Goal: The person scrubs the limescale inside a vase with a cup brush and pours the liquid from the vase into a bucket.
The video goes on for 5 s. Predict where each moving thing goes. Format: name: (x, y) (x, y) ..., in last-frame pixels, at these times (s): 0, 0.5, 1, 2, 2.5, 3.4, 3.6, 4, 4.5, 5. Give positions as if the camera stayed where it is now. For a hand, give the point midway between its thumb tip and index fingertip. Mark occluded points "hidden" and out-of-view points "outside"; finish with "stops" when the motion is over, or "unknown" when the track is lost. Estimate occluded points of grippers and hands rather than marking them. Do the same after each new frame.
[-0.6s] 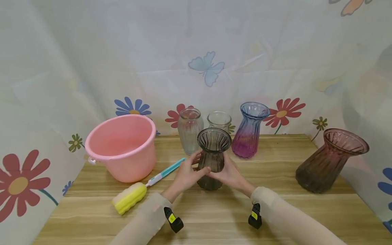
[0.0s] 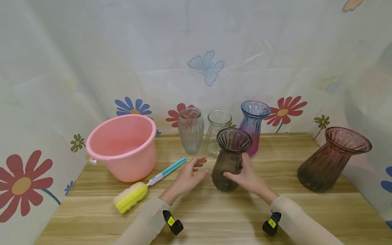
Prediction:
smoky gray ribbed glass vase: (230, 160) (260, 154) (278, 147) (281, 135) stops
reddish-brown ribbed glass vase: (330, 160) (330, 160) (330, 160) (330, 160) (330, 160) (329, 160) (329, 160) (324, 160) (293, 158) (252, 160)
left hand: (210, 163) (204, 168) (200, 170) (200, 173) (198, 174) (206, 174) (208, 174) (213, 174) (228, 171) (237, 168)
right hand: (231, 159) (260, 153) (280, 147) (285, 134) (290, 141) (333, 153) (333, 149) (325, 148) (293, 152) (252, 153)

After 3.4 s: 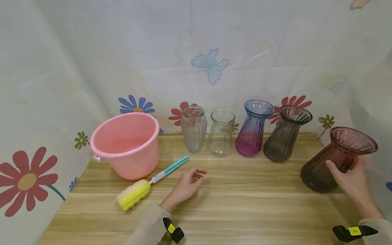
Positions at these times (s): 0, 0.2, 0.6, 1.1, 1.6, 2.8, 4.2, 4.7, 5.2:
reddish-brown ribbed glass vase: (333, 160) (334, 160) (328, 160) (297, 157) (256, 159) (209, 171) stops
yellow sponge cup brush with teal handle: (151, 182) (151, 182) (151, 182) (151, 182) (151, 182) (151, 182) (150, 181) (157, 171) (154, 171)
left hand: (208, 173) (211, 173) (215, 173) (231, 170) (240, 167) (210, 172) (189, 160) (190, 142) (183, 130)
right hand: (337, 153) (337, 149) (330, 148) (297, 152) (255, 153) (209, 164) (215, 174) stops

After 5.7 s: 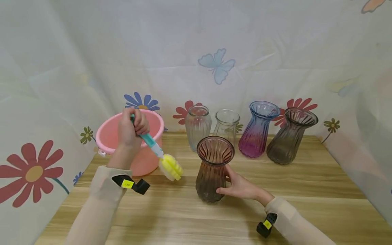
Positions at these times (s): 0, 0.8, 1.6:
yellow sponge cup brush with teal handle: (158, 152) (162, 122) hidden
left hand: (141, 118) (101, 104) unknown

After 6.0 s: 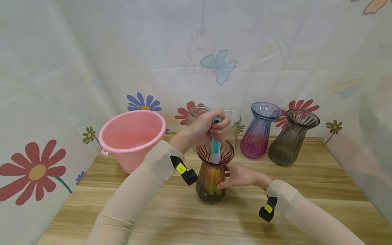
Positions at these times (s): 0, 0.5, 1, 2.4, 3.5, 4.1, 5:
yellow sponge cup brush with teal handle: (214, 160) (213, 144) (215, 166) (215, 145) (214, 161) (216, 144) (214, 164)
left hand: (222, 122) (215, 104) (222, 129) (220, 107) (221, 123) (220, 105) (220, 129)

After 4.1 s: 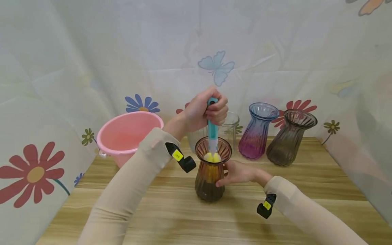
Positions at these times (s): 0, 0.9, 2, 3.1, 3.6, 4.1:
yellow sponge cup brush with teal handle: (213, 145) (212, 165) (213, 144) (214, 164) (212, 145) (214, 158)
left hand: (217, 105) (218, 130) (216, 104) (220, 127) (217, 105) (219, 120)

